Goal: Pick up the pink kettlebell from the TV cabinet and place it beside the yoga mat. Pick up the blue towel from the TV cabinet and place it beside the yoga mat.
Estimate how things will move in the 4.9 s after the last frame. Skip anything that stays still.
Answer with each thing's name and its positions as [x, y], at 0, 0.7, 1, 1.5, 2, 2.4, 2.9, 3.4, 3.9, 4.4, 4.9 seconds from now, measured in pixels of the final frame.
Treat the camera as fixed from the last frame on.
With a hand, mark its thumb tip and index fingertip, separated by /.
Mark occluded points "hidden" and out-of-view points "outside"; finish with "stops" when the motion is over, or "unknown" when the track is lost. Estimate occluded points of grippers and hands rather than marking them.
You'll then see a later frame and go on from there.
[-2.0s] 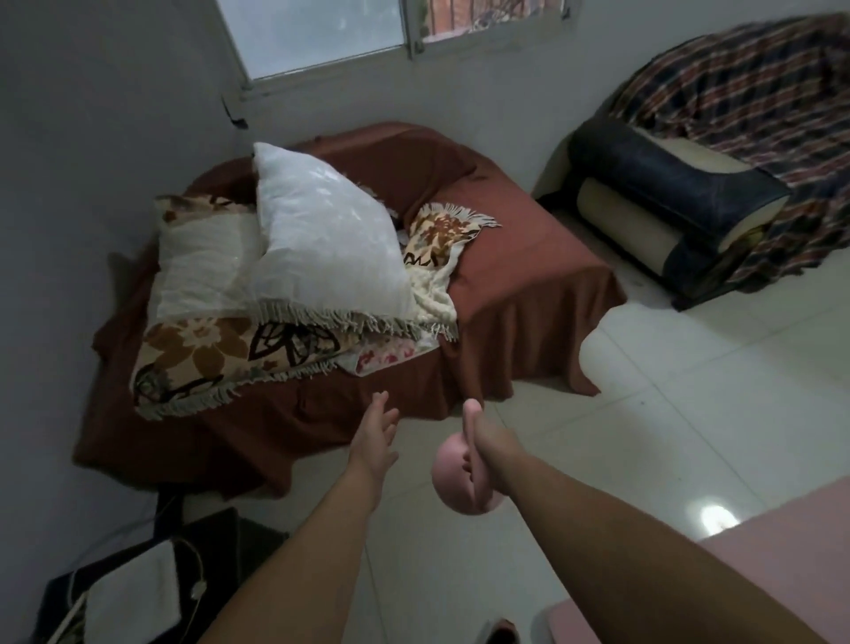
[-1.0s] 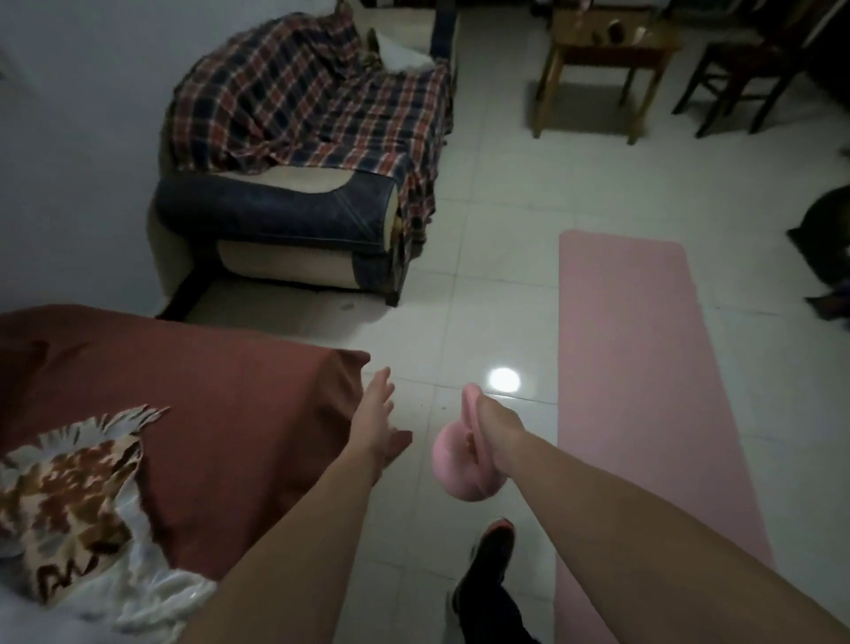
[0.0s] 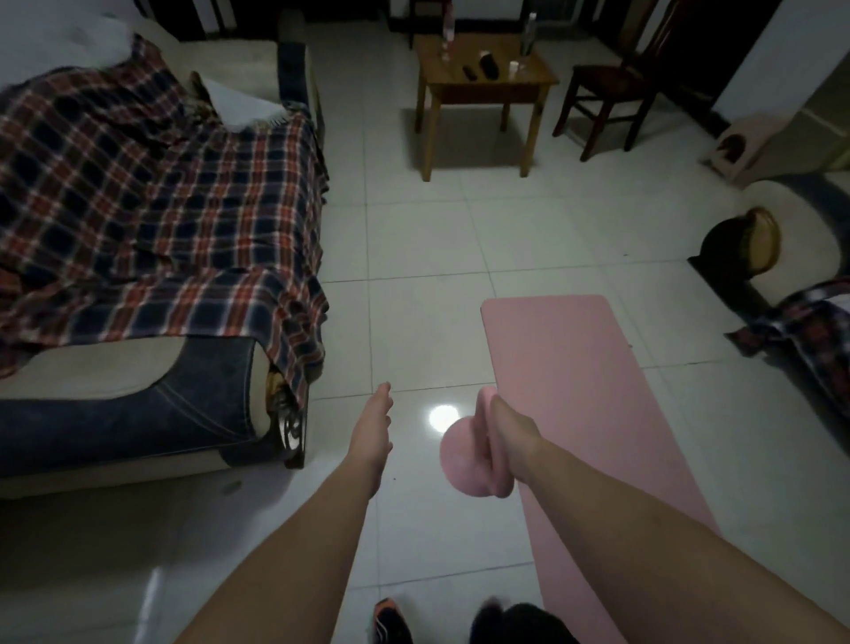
pink kettlebell: [473, 451] [472, 281] [468, 257] [460, 280] [464, 309] [465, 304] [468, 308] [468, 308] hidden hidden hidden
left hand: [387, 386]/[386, 385] [433, 211]/[427, 223] [429, 200]/[426, 212] [432, 242]/[431, 248] [440, 286]/[441, 289] [441, 276]/[441, 279] [469, 162]/[468, 170] [554, 130]/[557, 151] [690, 281]/[694, 314] outside unknown
right hand: [481, 409]/[481, 430] [478, 238]/[471, 263] [470, 223]/[465, 243] [465, 265]/[464, 268] [469, 297]/[471, 296] [474, 287]/[471, 288] [503, 175]/[500, 187] [586, 166]/[583, 177] [703, 362]/[700, 385] outside unknown

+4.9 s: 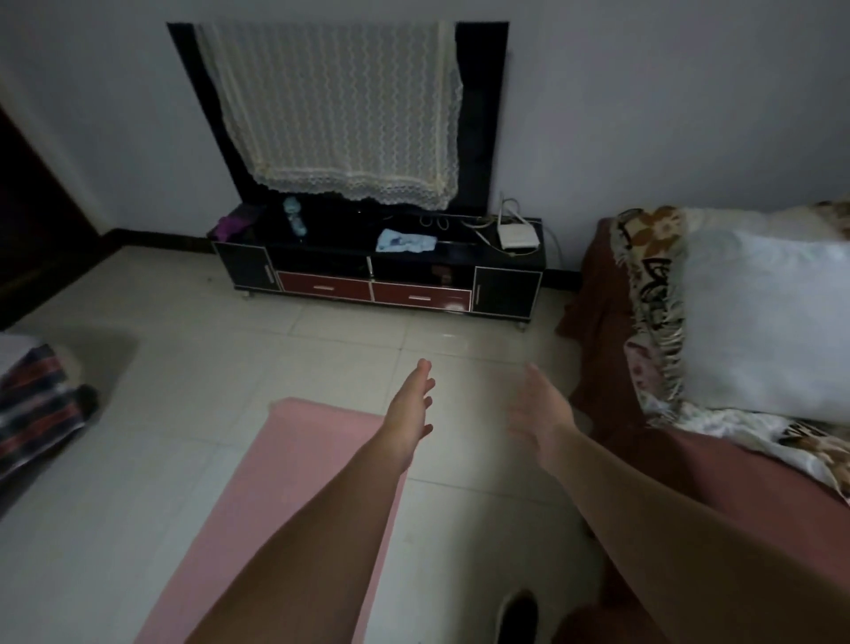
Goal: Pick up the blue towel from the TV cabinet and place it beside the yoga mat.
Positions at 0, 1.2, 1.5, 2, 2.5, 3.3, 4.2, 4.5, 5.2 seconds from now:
blue cartoon-print towel: [405, 242] [405, 242] [405, 242] [405, 242] [405, 242] [404, 247] [352, 188] [342, 167] [428, 211]
left hand: [424, 361]/[430, 363] [458, 182]/[457, 196] [437, 168]/[434, 183] [402, 175]/[401, 190] [379, 215]/[380, 222] [385, 246]/[376, 253] [322, 183]/[323, 179] [323, 155]/[321, 149] [429, 210]/[420, 208]
right hand: [529, 368]/[523, 381] [512, 184]/[510, 199] [485, 164]/[482, 179] [444, 165]/[443, 178] [424, 197]/[426, 208] [417, 243]/[431, 242] [367, 194]/[366, 194] [364, 181]/[351, 188] [399, 208]/[395, 212]

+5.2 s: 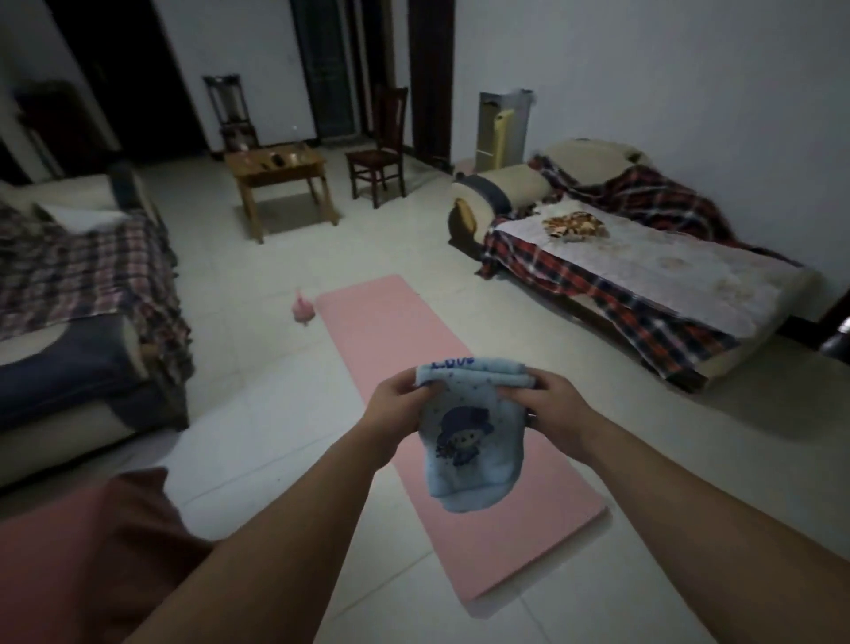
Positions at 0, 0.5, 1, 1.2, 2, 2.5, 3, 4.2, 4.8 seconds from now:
blue cartoon-print towel: [473, 430] [307, 417] [294, 365] [279, 347] [233, 276] [232, 242] [249, 244] [320, 354] [321, 356]
left hand: [439, 385]/[448, 377] [272, 407]/[281, 392] [261, 361]/[258, 346] [249, 341]/[247, 330] [213, 273]/[217, 263] [217, 236]/[220, 233] [237, 251]/[239, 243] [309, 352]/[308, 351] [313, 353]/[311, 361]
right hand: [499, 394]/[491, 382] [333, 389]/[325, 380] [311, 349]/[303, 339] [297, 331]/[288, 323] [251, 271]/[246, 266] [244, 237]/[242, 236] [267, 249]/[261, 245] [325, 344]/[322, 343] [330, 361]/[336, 357]

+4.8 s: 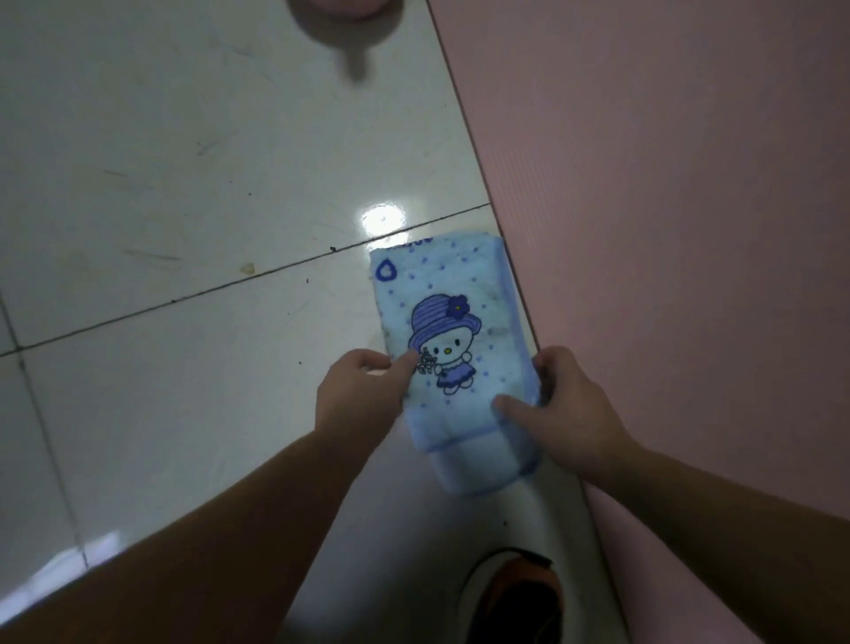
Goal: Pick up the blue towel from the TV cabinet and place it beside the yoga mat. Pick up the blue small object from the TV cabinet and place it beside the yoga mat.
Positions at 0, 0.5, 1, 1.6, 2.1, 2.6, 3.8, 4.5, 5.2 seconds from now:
blue cartoon-print towel: [456, 356] [479, 377] [488, 398] [511, 417] stops
left hand: [421, 346]/[401, 369] [474, 459]/[466, 460] [464, 463]/[439, 460] unknown
right hand: [501, 398]/[528, 373] [554, 461]/[558, 457] [568, 483]/[586, 442] unknown

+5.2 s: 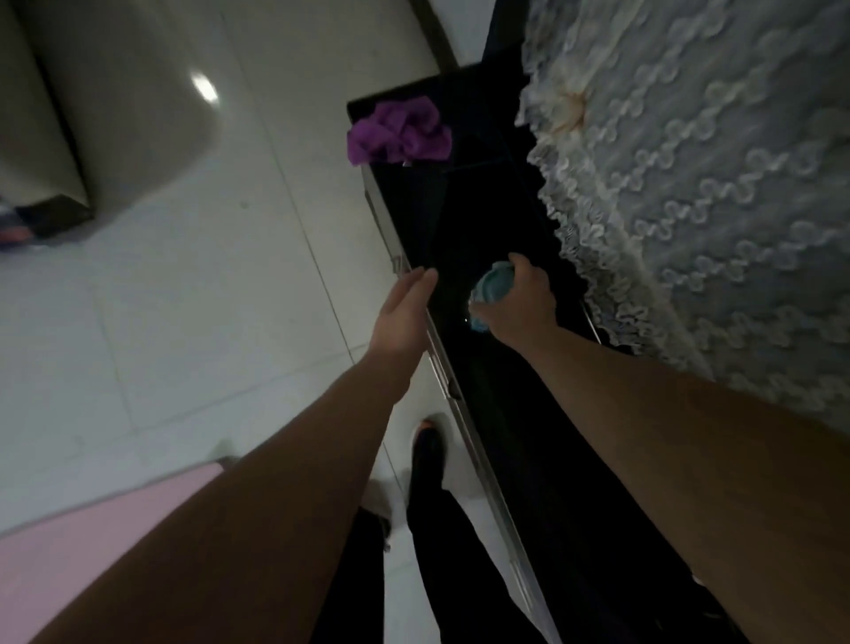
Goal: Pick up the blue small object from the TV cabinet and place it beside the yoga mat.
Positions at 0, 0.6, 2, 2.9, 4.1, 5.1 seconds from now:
small clear bottle with blue lid: [489, 295] [226, 365] outside outside outside outside
left hand: [429, 272]/[421, 270] [92, 380]/[117, 370] outside unknown
right hand: [467, 304]/[507, 257] [187, 398]/[195, 324] outside unknown

